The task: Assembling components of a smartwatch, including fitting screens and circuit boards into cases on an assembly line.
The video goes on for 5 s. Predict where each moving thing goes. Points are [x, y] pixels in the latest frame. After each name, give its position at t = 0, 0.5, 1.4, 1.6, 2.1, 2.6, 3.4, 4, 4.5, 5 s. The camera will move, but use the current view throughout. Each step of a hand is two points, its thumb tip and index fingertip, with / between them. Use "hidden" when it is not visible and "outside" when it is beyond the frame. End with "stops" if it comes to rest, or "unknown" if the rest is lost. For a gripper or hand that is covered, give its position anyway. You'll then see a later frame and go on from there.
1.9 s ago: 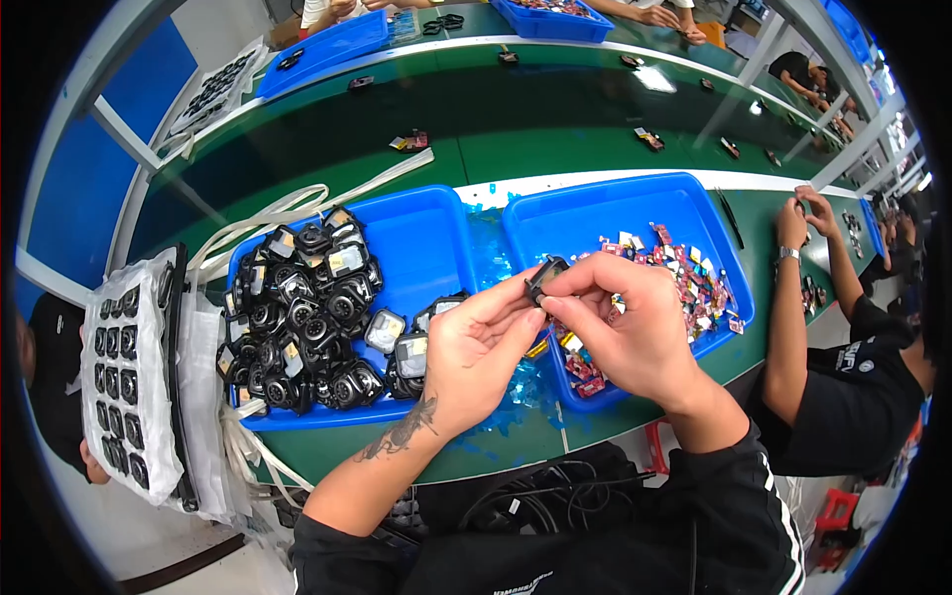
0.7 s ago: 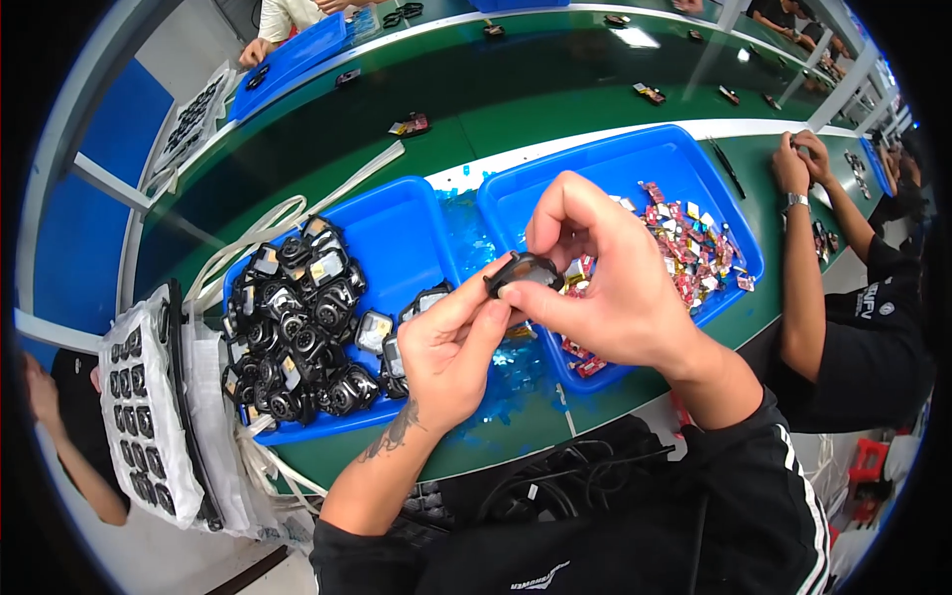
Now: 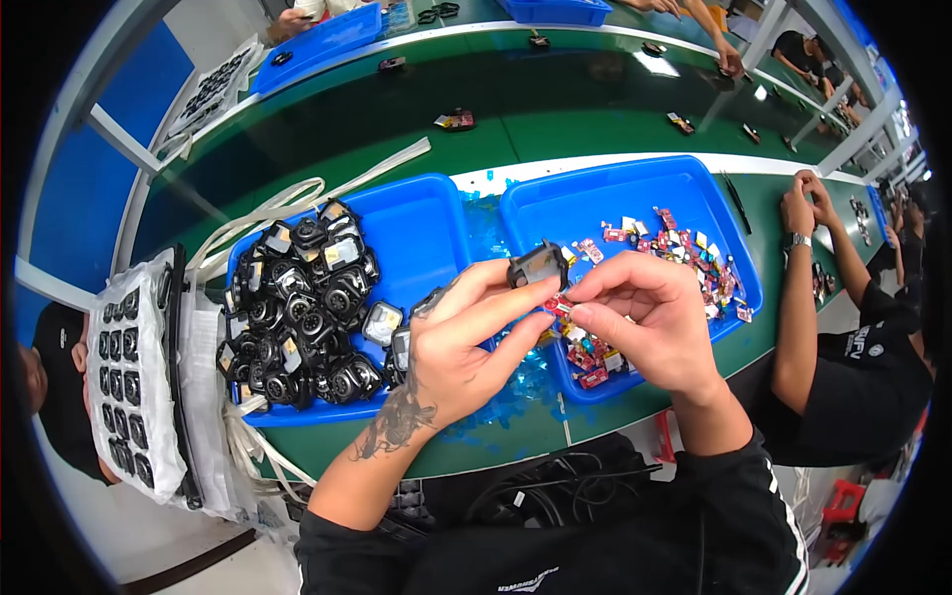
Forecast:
black smartwatch case: [537, 268] [544, 289] [541, 274] [541, 275] [543, 277] [557, 274] [549, 227] [512, 126] stops
red circuit board with battery: [559, 308] [570, 321] [555, 276] [555, 278] [552, 275] [561, 279] [556, 233] [508, 122] stops
black smartwatch case: [382, 323] [382, 323] [382, 323] [382, 323] [382, 323] [382, 323] [382, 323] [382, 323] [440, 225] [501, 262]
left hand: [539, 317]/[548, 279] [545, 323]/[549, 303] [537, 307]/[532, 253] [540, 310]/[530, 249] [540, 309]/[502, 231] [546, 310]/[531, 244] [533, 285]/[466, 227] [638, 448]/[670, 452] [498, 307]/[422, 272] [500, 264]/[515, 259]
right hand: [580, 312]/[573, 294] [593, 312]/[587, 298] [565, 297]/[581, 250] [562, 300]/[579, 253] [560, 300]/[576, 241] [559, 300]/[573, 230] [542, 236]/[538, 177] [425, 206]/[427, 196] [455, 208]/[449, 188] [624, 237]/[631, 225]

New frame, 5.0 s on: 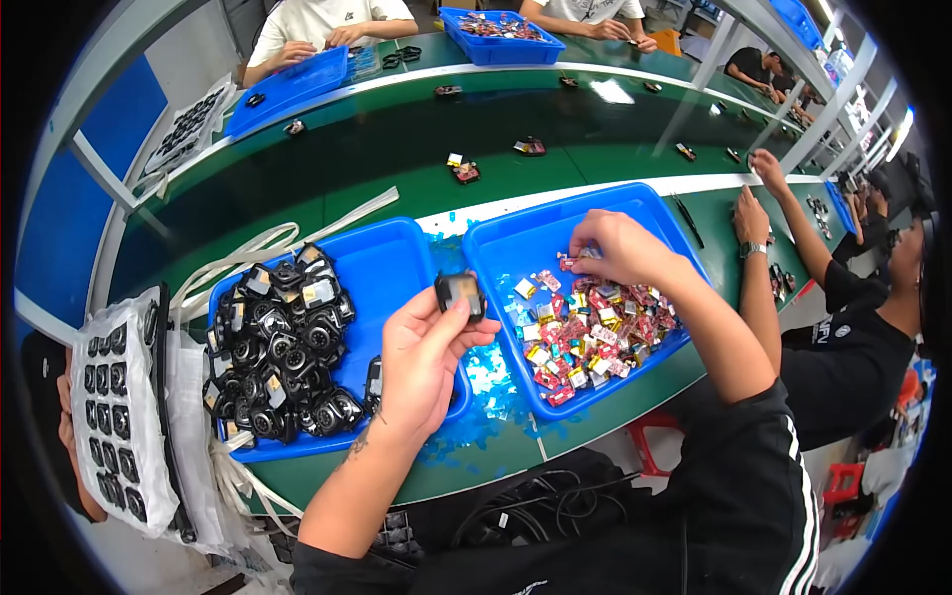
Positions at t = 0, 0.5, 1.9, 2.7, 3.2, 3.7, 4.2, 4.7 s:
black smartwatch case: [460, 296] [446, 305] [453, 321] [460, 309] [482, 299] [484, 298] [484, 300] [483, 306]
red circuit board with battery: [571, 263] [564, 254] [498, 336] [517, 293] [504, 337] [508, 334] [516, 342] [519, 330]
left hand: [459, 299]/[473, 294] [460, 307]/[466, 284] [493, 321]/[508, 316] [483, 321]/[491, 283] [487, 323]/[486, 277] [494, 330]/[493, 279] [487, 327]/[482, 272] [496, 336]/[515, 302]
right hand: [573, 265]/[579, 253] [581, 251]/[587, 246] [510, 295]/[484, 263] [535, 310]/[518, 295] [511, 311]/[508, 301] [506, 316]/[506, 310] [508, 314]/[528, 298] [538, 327]/[532, 311]

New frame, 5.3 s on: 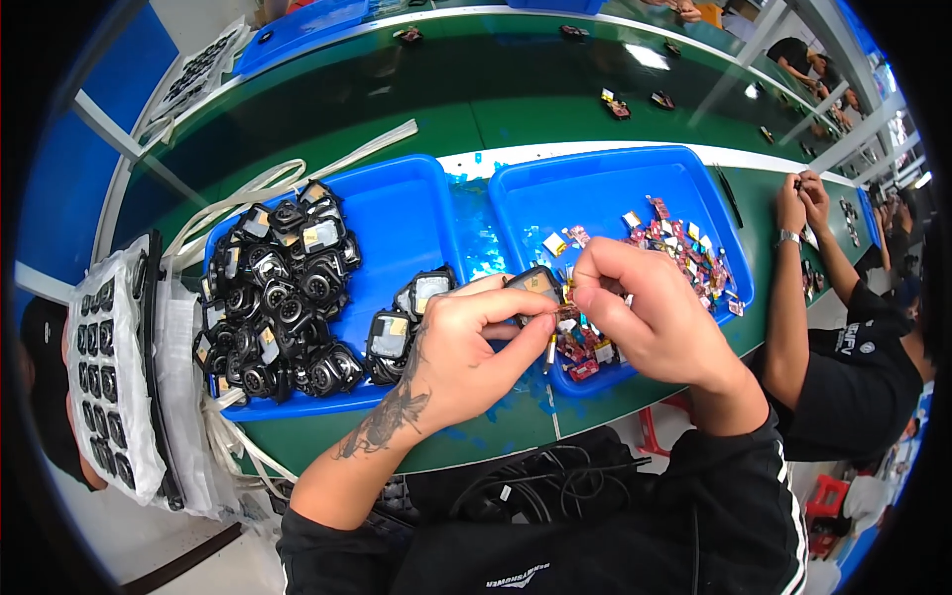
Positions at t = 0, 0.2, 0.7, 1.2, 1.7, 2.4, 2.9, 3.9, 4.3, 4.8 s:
black smartwatch case: [534, 289] [540, 290] [529, 267] [540, 285] [540, 283] [541, 160] [545, 148] [560, 98] stops
red circuit board with battery: [565, 314] [571, 313] [552, 301] [549, 291] [545, 292] [552, 177] [552, 160] [553, 95] stops
black smartwatch case: hidden hidden hidden hidden hidden hidden hidden [459, 257] [447, 251] [500, 276]
red circuit board with battery: hidden hidden hidden hidden hidden hidden hidden [589, 246] [583, 242] [565, 307]
left hand: [542, 327]/[552, 310] [549, 326]/[557, 309] [544, 313]/[556, 279] [547, 314]/[562, 258] [544, 311]/[532, 249] [523, 280]/[481, 221] [587, 421]/[597, 408] [457, 238]/[470, 225] [469, 248]/[470, 215] [554, 326]/[560, 294]
right hand: [584, 293]/[592, 299] [579, 298]/[577, 302] [563, 297]/[577, 267] [562, 293]/[583, 265] [558, 296]/[567, 241] [549, 164]/[546, 120] [456, 151]/[460, 139] [604, 262]/[622, 251] [613, 245]/[615, 236] [572, 301]/[572, 278]

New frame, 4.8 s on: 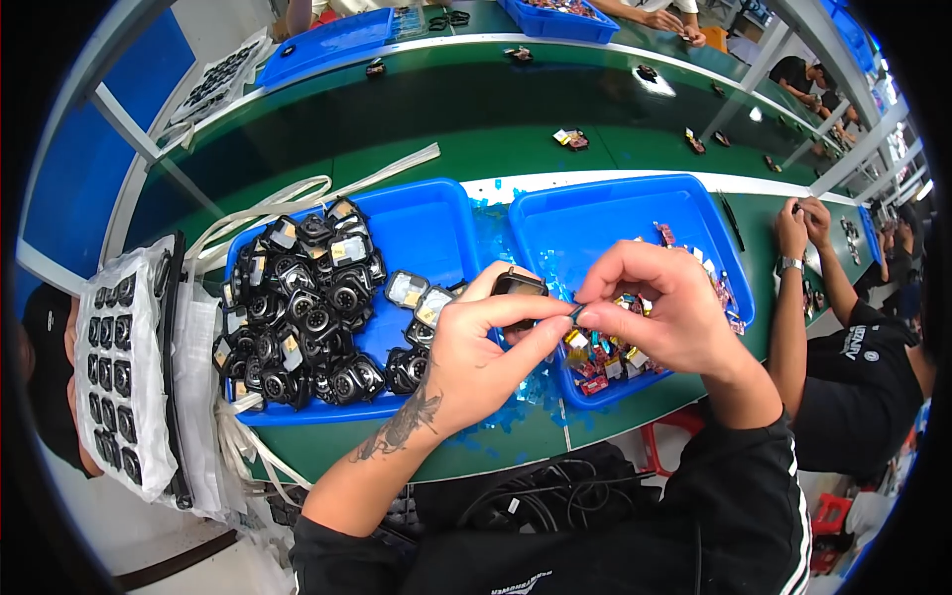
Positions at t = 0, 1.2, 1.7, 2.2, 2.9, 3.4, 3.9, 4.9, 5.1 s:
black smartwatch case: [519, 295] [494, 294] [478, 286] [496, 276] [530, 266] [537, 271] [539, 272] [550, 285] [555, 298]
red circuit board with battery: [577, 323] [554, 297] [524, 271] [566, 291] [555, 316] [554, 319] [554, 315] [567, 314] [567, 296]
left hand: [567, 340]/[573, 311] [546, 309]/[543, 293] [529, 289]/[530, 278] [532, 291]/[534, 248] [537, 304]/[534, 240] [538, 311]/[533, 248] [529, 301]/[528, 236] [552, 323]/[569, 292] [553, 323]/[565, 269]
right hand: [584, 317]/[584, 297] [561, 286]/[567, 272] [574, 300]/[570, 283] [578, 284]/[569, 266] [542, 285]/[544, 276] [545, 294]/[556, 284] [558, 296]/[580, 262] [584, 313]/[589, 292] [573, 306]/[587, 283]

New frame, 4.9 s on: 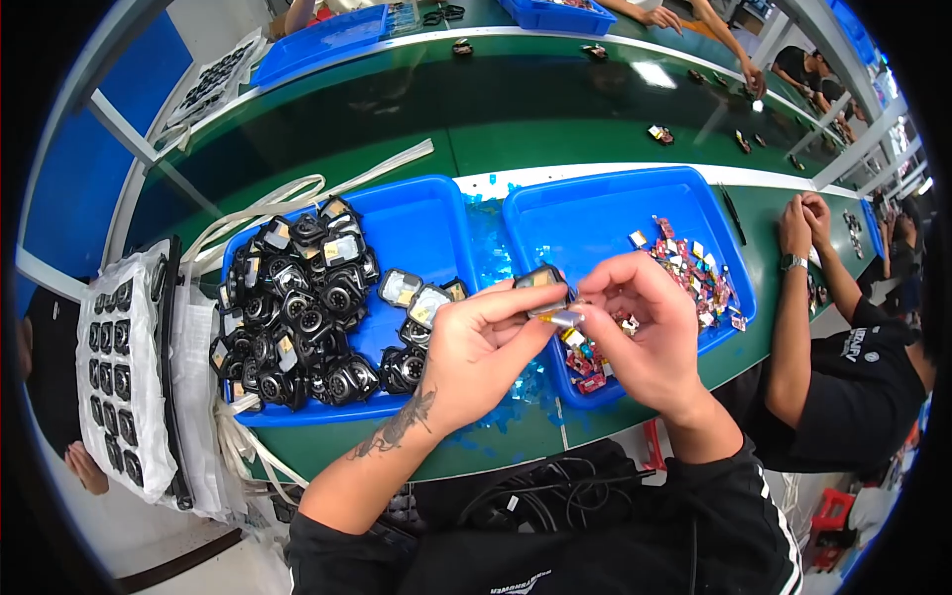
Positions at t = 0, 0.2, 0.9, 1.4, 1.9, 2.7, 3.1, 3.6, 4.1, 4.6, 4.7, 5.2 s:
black smartwatch case: [541, 284] [547, 298] [532, 266] [555, 135] stops
red circuit board with battery: [559, 314] [559, 295] [540, 266] [550, 130] stops
black smartwatch case: [400, 289] [400, 289] [400, 289] [400, 289] [400, 272] [499, 303] [515, 322] [504, 307] [506, 306] [491, 303] [501, 300] [510, 305]
red circuit board with battery: hidden hidden hidden hidden hidden [655, 216] [624, 284] [581, 318] [570, 311] [558, 352] [552, 360] [568, 361]
left hand: [546, 322]/[563, 290] [547, 321]/[559, 266] [537, 303]/[482, 236] [603, 406]/[642, 429] [506, 337]/[447, 301] [516, 298]/[526, 276] [564, 323]/[568, 300] [565, 328]/[561, 287] [553, 315]/[560, 303] [540, 302]/[546, 300] [547, 307]/[550, 301] [559, 333]/[565, 318]
right hand: [578, 311]/[583, 290] [568, 305]/[582, 281] [548, 263]/[546, 210] [516, 132]/[524, 119] [412, 283]/[413, 259] [665, 218]/[674, 214] [633, 291]/[625, 277] [589, 324]/[582, 307] [573, 323]/[582, 304] [574, 347]/[570, 350] [569, 354]/[566, 359] [584, 360]/[579, 356]

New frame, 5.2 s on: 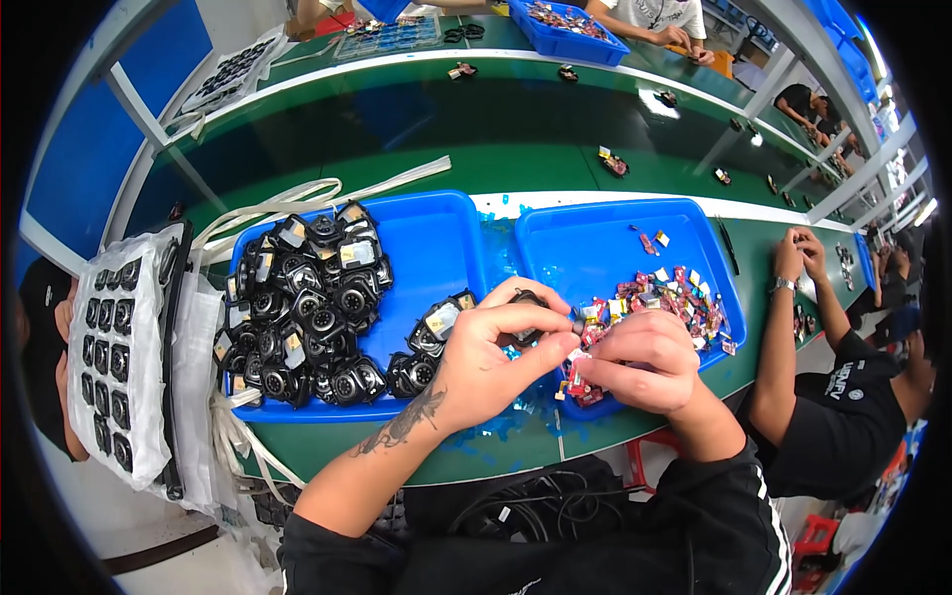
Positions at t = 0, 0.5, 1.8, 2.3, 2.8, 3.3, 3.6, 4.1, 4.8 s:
black smartwatch case: [522, 317] [522, 315] [533, 333] [505, 316] [490, 297] [520, 282] [533, 281] [542, 276] [543, 278]
red circuit board with battery: [574, 372] [569, 360] [571, 381] [569, 326] [539, 297] [545, 323] [555, 314] [550, 321] [547, 320]
left hand: [567, 346]/[573, 332] [568, 342]/[566, 330] [570, 363]/[570, 355] [549, 336]/[553, 324] [532, 306]/[529, 292] [519, 306]/[507, 242] [534, 312]/[526, 250] [529, 316]/[530, 256] [529, 316]/[535, 260]
right hand: [588, 372]/[585, 367] [609, 325]/[609, 304] [596, 342]/[595, 341] [568, 290]/[564, 296] [550, 293]/[537, 280] [559, 307]/[551, 289] [560, 304]/[561, 289] [554, 301]/[561, 292] [553, 298]/[557, 290]

